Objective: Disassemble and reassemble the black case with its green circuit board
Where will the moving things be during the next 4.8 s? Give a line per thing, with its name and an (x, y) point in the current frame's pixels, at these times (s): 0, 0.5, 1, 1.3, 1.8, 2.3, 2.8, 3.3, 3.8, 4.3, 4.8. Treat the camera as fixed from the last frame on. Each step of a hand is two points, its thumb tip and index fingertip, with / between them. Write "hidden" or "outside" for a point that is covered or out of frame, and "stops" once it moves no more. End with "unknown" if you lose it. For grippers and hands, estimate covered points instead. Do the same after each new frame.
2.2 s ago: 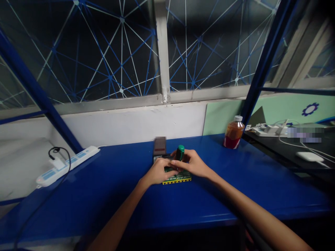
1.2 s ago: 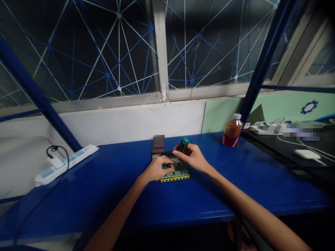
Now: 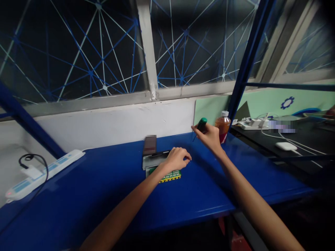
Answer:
green and black screwdriver: (200, 128) (187, 131) (153, 144) (152, 147) stops
left hand: (188, 159)/(192, 160) (165, 155)/(168, 155) (154, 166)/(156, 164) (154, 166)/(155, 166) (153, 167)/(155, 166) (153, 166)/(155, 164) (153, 166)/(155, 164) (154, 166)/(156, 164) stops
right hand: (193, 127)/(195, 129) (179, 134)/(183, 136) (144, 148)/(153, 149) (144, 151)/(154, 152) (144, 152)/(155, 153) (144, 154)/(156, 154) (145, 156)/(154, 153) (146, 156)/(156, 152) (146, 159)/(150, 155) stops

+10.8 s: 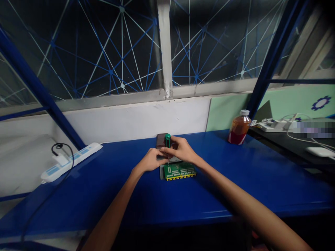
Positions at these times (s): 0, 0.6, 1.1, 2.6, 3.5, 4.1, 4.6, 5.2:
green and black screwdriver: (167, 143) (169, 140) (176, 134) (204, 145) (203, 144) (202, 146) (202, 146) hidden
green circuit board with yellow ports: (180, 172) (180, 172) (180, 172) (180, 172) (180, 169) (179, 168) (175, 161) (177, 153)
left hand: (168, 160)/(171, 159) (168, 163)/(171, 162) (169, 159)/(171, 159) (172, 164)/(173, 162) (178, 185)/(176, 165) (176, 179)/(173, 163) (173, 170)/(170, 155) (169, 161)/(166, 145)
right hand: (163, 149)/(166, 147) (164, 145)/(168, 145) (171, 136)/(173, 135) (199, 148)/(202, 144) (198, 150)/(202, 141) (194, 152)/(200, 145) (187, 167)/(184, 150) (189, 160)/(188, 144)

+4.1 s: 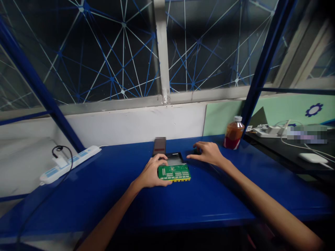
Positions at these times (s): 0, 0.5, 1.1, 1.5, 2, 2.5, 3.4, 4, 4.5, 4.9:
green circuit board with yellow ports: (174, 173) (170, 165) (172, 158) (172, 155) (172, 154) (172, 153) (170, 153) (167, 155) stops
left hand: (170, 183)/(168, 167) (167, 174)/(165, 159) (164, 165)/(161, 149) (162, 163)/(160, 149) (162, 161)/(158, 148) (162, 161)/(159, 146) (159, 156)/(161, 152) (156, 151)/(154, 163) stops
right hand: (189, 157)/(195, 150) (181, 172)/(179, 154) (182, 165)/(182, 149) (183, 163)/(182, 147) (182, 159)/(178, 144) (184, 158)/(181, 144) (182, 151)/(178, 147) (182, 152)/(175, 150) (182, 152)/(176, 147) (181, 153)/(176, 146)

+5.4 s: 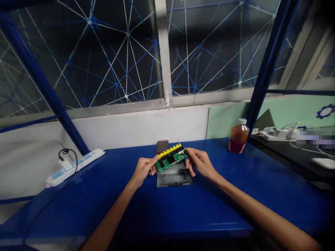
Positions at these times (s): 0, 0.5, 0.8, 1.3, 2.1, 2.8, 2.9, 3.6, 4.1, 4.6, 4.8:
left hand: (158, 157)/(154, 173) (158, 156)/(158, 171) (157, 156)/(158, 171) (157, 155)/(156, 168) (158, 158)/(162, 167) (159, 167)/(157, 148) (159, 166)/(156, 146) (159, 163)/(158, 150) (159, 163)/(154, 145) (162, 167)/(157, 149) (164, 167)/(158, 150)
right hand: (188, 150)/(184, 159) (187, 152)/(191, 164) (187, 153)/(192, 164) (186, 158)/(187, 162) (189, 156)/(185, 152) (183, 168)/(180, 153) (183, 168)/(180, 150) (185, 162)/(182, 148) (183, 168)/(181, 148) stops

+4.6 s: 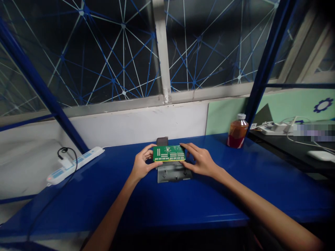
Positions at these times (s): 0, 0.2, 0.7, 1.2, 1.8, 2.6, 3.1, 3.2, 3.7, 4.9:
green and black screwdriver: hidden hidden hidden (199, 150) (199, 150) (201, 150) (201, 150) (201, 150) (205, 139) (201, 138)
green circuit board with yellow ports: (169, 153) (170, 155) (174, 164) (176, 173) stops
left hand: (162, 163)/(156, 145) (164, 163)/(158, 147) (165, 172)/(163, 158) (169, 186)/(164, 169) (170, 188)/(167, 169) (170, 186)/(169, 169) (172, 184)/(173, 167) (174, 181)/(175, 166) (178, 160)/(179, 161) (181, 164)/(181, 163)
right hand: (183, 161)/(180, 144) (183, 161)/(181, 146) (188, 173)/(184, 158) (190, 181)/(187, 166) (191, 183)/(187, 166) (186, 167)/(185, 157) (196, 151)/(203, 149) (197, 154)/(203, 151) (201, 135)/(203, 137) (201, 134)/(201, 136)

